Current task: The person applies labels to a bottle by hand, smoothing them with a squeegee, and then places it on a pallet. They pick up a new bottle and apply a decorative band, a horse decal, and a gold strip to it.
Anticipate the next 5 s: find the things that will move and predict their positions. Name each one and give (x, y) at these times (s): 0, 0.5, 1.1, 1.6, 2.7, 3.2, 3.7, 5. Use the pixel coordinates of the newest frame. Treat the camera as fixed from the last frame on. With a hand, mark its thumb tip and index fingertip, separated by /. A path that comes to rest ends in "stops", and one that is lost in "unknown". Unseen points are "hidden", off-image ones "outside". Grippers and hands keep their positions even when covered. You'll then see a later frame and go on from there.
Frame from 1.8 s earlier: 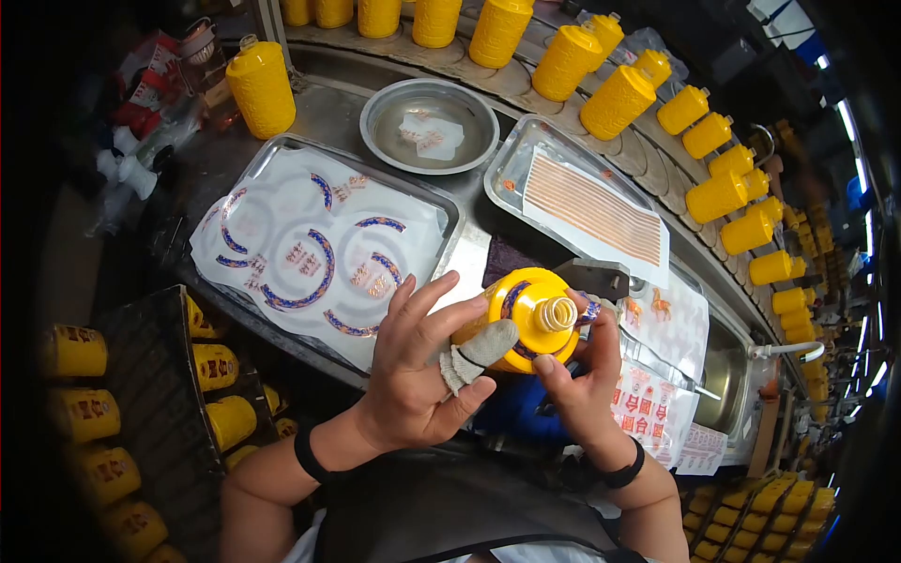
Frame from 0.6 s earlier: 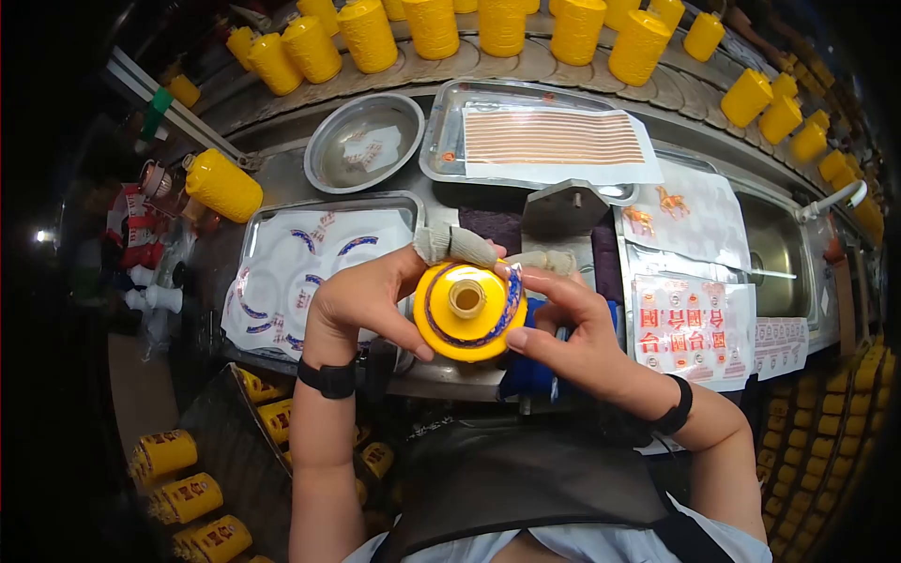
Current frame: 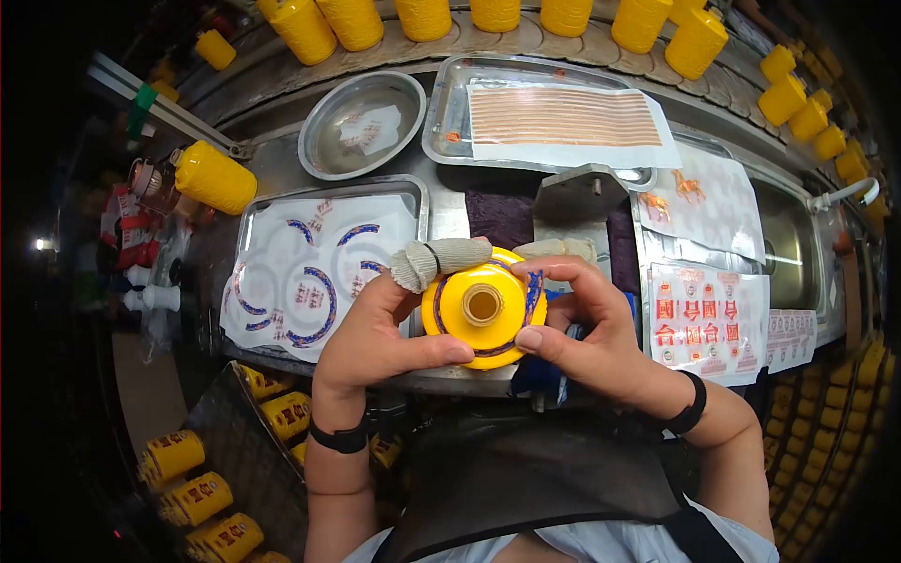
blue patterned band decal: (500, 348) (498, 348) (513, 336) (514, 296) (517, 303) stops
left hand: (473, 361)/(472, 252) (481, 376)/(426, 312) (504, 371)/(482, 252) (485, 361)/(461, 248) (490, 354)/(464, 246) (490, 355)/(464, 248) unknown
right hand: (520, 341)/(523, 275) (523, 332)/(523, 271) (541, 338)/(546, 288) (518, 328)/(533, 277) (524, 306)/(533, 272) (519, 303)/(528, 274) (518, 304)/(530, 273) (520, 334)/(536, 275)

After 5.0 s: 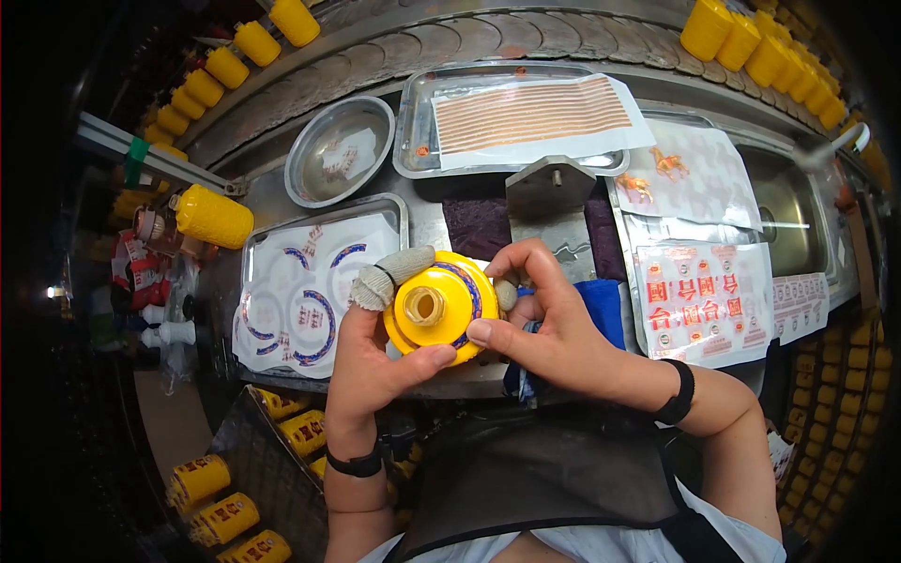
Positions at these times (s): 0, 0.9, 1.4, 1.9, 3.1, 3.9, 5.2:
yellow embossed bottle: (439, 308) (433, 319) (426, 331) (428, 328) (416, 316) (425, 327) (431, 315)
blue patterned band decal: (476, 303) (437, 350) (423, 356) (435, 354) (405, 315) (417, 336) (430, 340)
left hand: (453, 355)/(422, 257) (466, 368)/(417, 273) (474, 350)/(378, 306) (481, 353)/(387, 302) (445, 369)/(391, 263) (465, 369)/(391, 290) (439, 372)/(412, 272)
right hand: (480, 332)/(494, 274) (501, 380)/(471, 340) (501, 383)/(450, 370) (483, 394)/(430, 390) (466, 391)/(417, 374) (497, 389)/(442, 374) (471, 364)/(420, 257)

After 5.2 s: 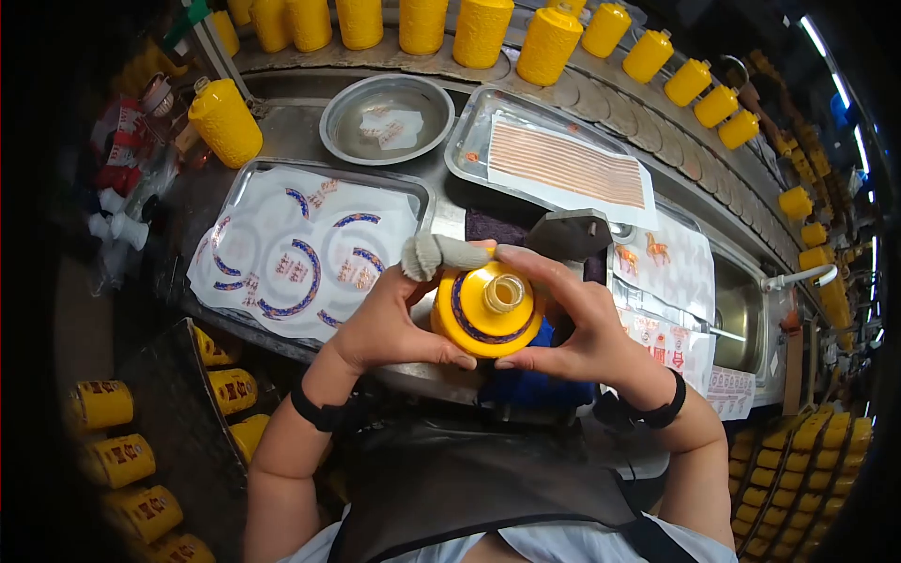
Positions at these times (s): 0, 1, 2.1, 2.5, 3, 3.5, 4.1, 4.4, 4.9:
yellow embossed bottle: (487, 308) (500, 305) (594, 329) (586, 319) (584, 319) (586, 318) (583, 318) (584, 318) (592, 317)
blue patterned band decal: (473, 331) (498, 268) (607, 265) (596, 252) (595, 252) (593, 255) (594, 254) (595, 252) (605, 247)
horse decal: (657, 251) (657, 251) (657, 251) (657, 251) (657, 251) (657, 251) (670, 246) (682, 252) (618, 310)
dark blue squeegee: hidden hidden hidden hidden (691, 295) (696, 306) (685, 285) (693, 289) (679, 315)
left hand: (469, 364)/(478, 262) (532, 345)/(490, 249) (621, 327)/(583, 260) (615, 311)/(569, 248) (598, 326)/(554, 247) (598, 330)/(565, 261) (596, 330)/(565, 261) (599, 328)/(565, 255) (576, 262)/(547, 230)
right hand: (506, 363)/(511, 253) (572, 395)/(586, 359) (575, 404)/(612, 331) (574, 394)/(605, 319) (675, 261)/(681, 255) (687, 274)/(692, 266) (674, 258)/(681, 255) (686, 257)/(690, 256) (645, 317)/(645, 292)

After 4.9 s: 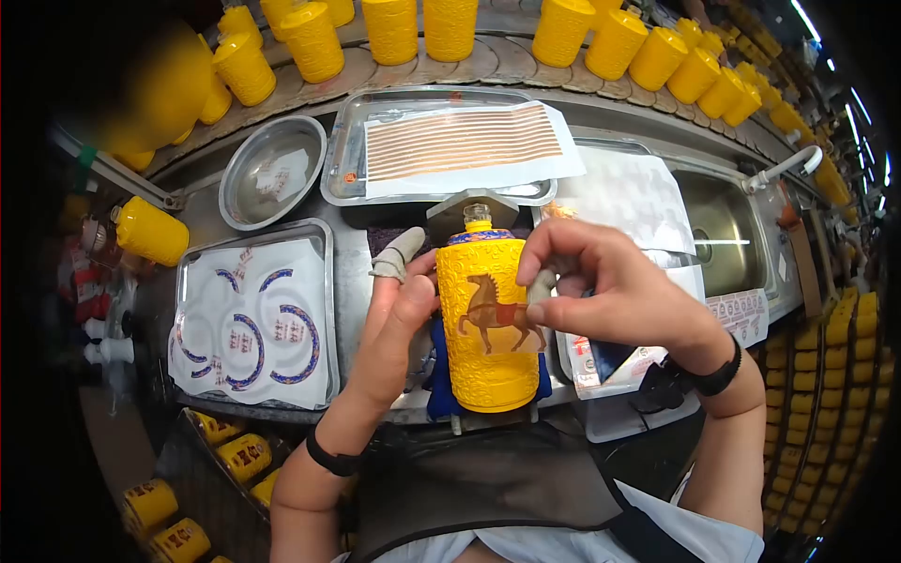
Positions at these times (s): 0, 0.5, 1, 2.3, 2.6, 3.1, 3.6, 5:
dark blue squeegee: (633, 268) (581, 352) hidden hidden hidden hidden hidden (558, 301)
left hand: (425, 277)/(418, 236) (473, 290)/(437, 240) (474, 309)/(432, 248) (475, 311)/(434, 250) unknown
right hand: (537, 314)/(533, 280) (530, 298)/(533, 272) (522, 307)/(536, 278) (522, 306)/(538, 275) (523, 306)/(538, 275) (522, 307)/(537, 277) (533, 296)/(538, 277) (549, 302)/(564, 269)

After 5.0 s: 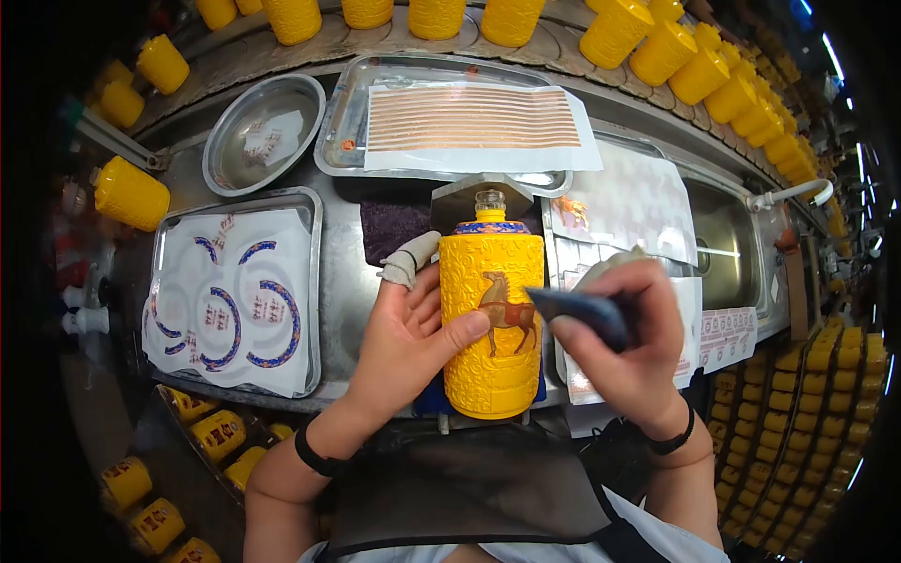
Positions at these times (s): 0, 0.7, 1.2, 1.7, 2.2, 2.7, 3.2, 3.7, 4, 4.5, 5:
dark blue squeegee: (580, 312) (523, 302) (458, 393) (581, 322) (589, 311) (572, 383) (586, 364) (564, 371) (559, 342) (598, 320) (596, 330)
left hand: (485, 319)/(437, 239) (472, 314)/(436, 242) (445, 296)/(439, 246) (489, 313)/(451, 245) (489, 314)/(453, 244) (488, 407)/(490, 348) (523, 343)/(529, 296) (480, 338)/(486, 286) (447, 369)/(446, 311) (203, 302)/(188, 269) (176, 272)/(158, 248)
right hand: (569, 312)/(591, 279) (536, 310)/(531, 292) (486, 409)/(464, 400) (578, 305)/(597, 299) (574, 315)/(594, 304) (569, 391)/(584, 377) (582, 360)/(600, 342) (554, 388)/(569, 376) (559, 336)/(583, 319) (606, 305)/(621, 297) (604, 319)/(621, 308)

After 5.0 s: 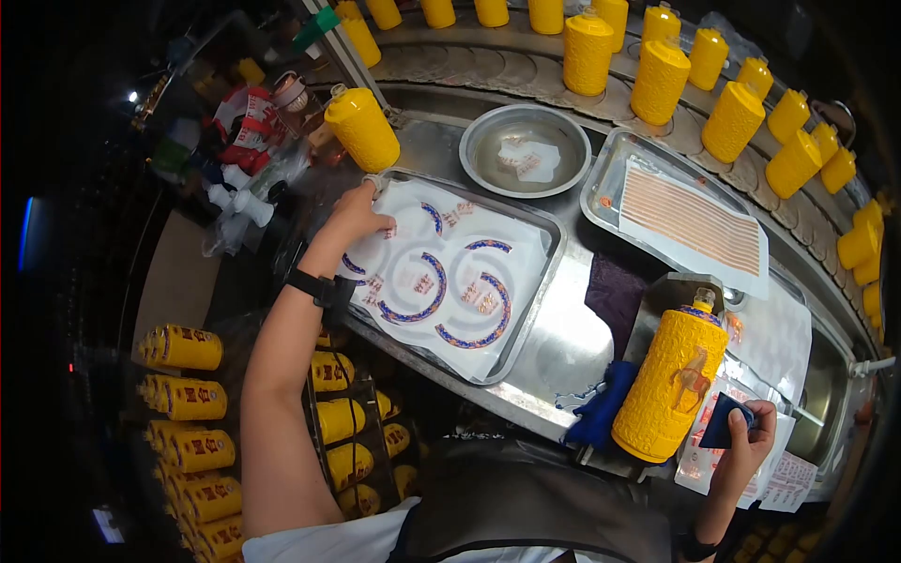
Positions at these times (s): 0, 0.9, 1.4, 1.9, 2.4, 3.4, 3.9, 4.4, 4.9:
dark blue squeegee: (726, 421) (724, 430) (723, 426) (705, 447) (709, 438) stops
small calligraphy decal: hidden hidden (392, 179) (751, 446) (737, 431) stops
left hand: (389, 220)/(377, 191) (382, 197)/(373, 178) (380, 190)/(373, 177) (672, 443)/(697, 407) (666, 398)/(678, 360) (670, 429)/(660, 351) (665, 417)/(655, 341) (665, 427)/(658, 348) (668, 427)/(659, 350)
right hand: (736, 414)/(748, 410) (733, 422)/(746, 419) (728, 416)/(742, 413) (718, 420)/(715, 419) (685, 429)/(705, 409) (680, 434)/(704, 409) (692, 429)/(703, 410) (679, 431)/(701, 409) (680, 431)/(701, 410)

